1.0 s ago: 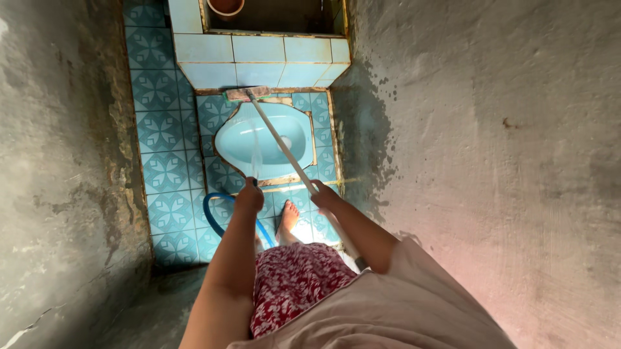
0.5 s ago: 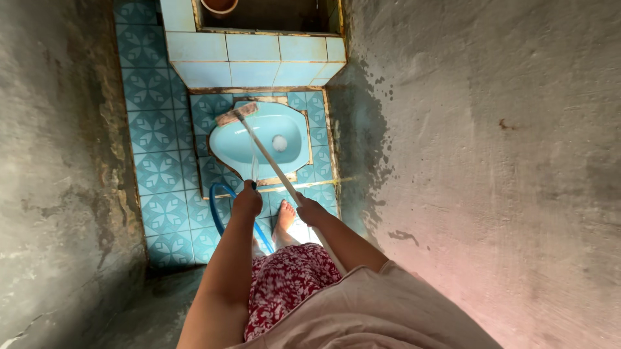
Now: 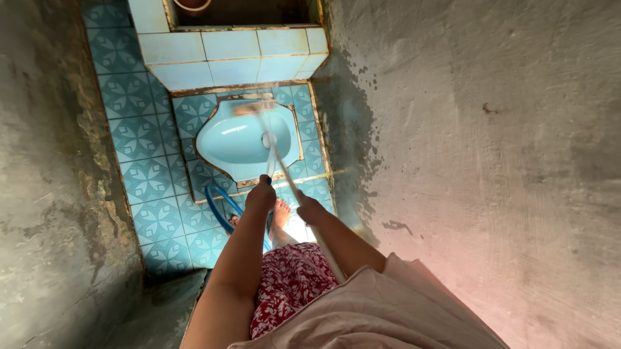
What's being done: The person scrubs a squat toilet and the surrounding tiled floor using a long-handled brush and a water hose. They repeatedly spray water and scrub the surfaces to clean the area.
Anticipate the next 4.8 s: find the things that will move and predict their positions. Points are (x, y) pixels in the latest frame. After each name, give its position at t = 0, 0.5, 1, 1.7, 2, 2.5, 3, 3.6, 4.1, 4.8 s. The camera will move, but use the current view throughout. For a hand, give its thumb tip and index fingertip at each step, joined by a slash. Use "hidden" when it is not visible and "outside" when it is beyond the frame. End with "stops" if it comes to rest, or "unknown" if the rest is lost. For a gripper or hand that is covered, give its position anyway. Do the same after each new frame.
long-handled scrub brush: (279, 160) (308, 156) (262, 154) (218, 165) (223, 177) (221, 185) (211, 175) (207, 192) (239, 205) (270, 214)
blue water hose: (209, 194) (202, 197) (199, 190) (172, 216) (169, 215) (165, 224) (158, 230) (156, 230) (151, 225) (154, 205)
left hand: (269, 185)/(266, 180) (258, 188)/(254, 180) (236, 182)/(231, 175) (206, 200)/(200, 195) (205, 209)/(199, 204) (205, 218)/(199, 214) (202, 222)/(194, 219) (203, 220)/(198, 214) (205, 220)/(200, 218) (219, 216)/(218, 208)
right hand: (302, 208)/(298, 188) (318, 204)/(321, 184) (292, 204)/(286, 183) (252, 201)/(248, 183) (277, 221)/(269, 200) (275, 224)/(266, 205) (266, 216)/(258, 198) (258, 221)/(253, 207) (286, 236)/(278, 218) (310, 254)/(306, 242)

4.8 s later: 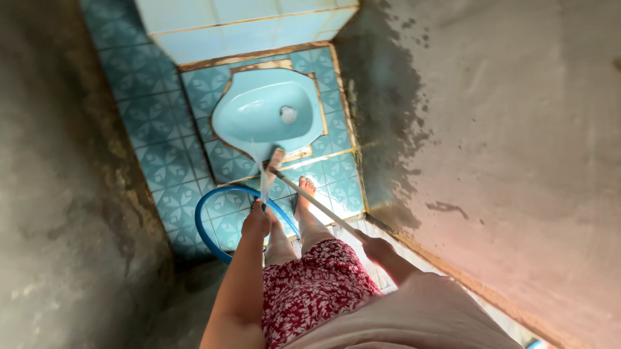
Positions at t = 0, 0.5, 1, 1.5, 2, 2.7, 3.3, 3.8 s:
long-handled scrub brush: (316, 204) (312, 200) (330, 202) (333, 145) (347, 175) (253, 119) (254, 181) (186, 151)
blue water hose: (199, 207) (208, 189) (212, 183) (220, 184) (212, 176) (192, 177) (179, 223) (137, 212)
left hand: (266, 211)/(262, 202) (291, 203)/(289, 194) (300, 199)/(297, 190) (310, 191)/(307, 183) (294, 167)/(289, 160) (245, 153)/(237, 147) (211, 214)/(203, 213) (166, 184)/(158, 181)
right hand: (364, 242)/(357, 229) (351, 248)/(347, 233) (356, 258)/(355, 245) (351, 196)/(351, 195) (366, 229)/(367, 215) (288, 145)/(280, 134) (308, 197)/(291, 184) (234, 164)/(221, 157)

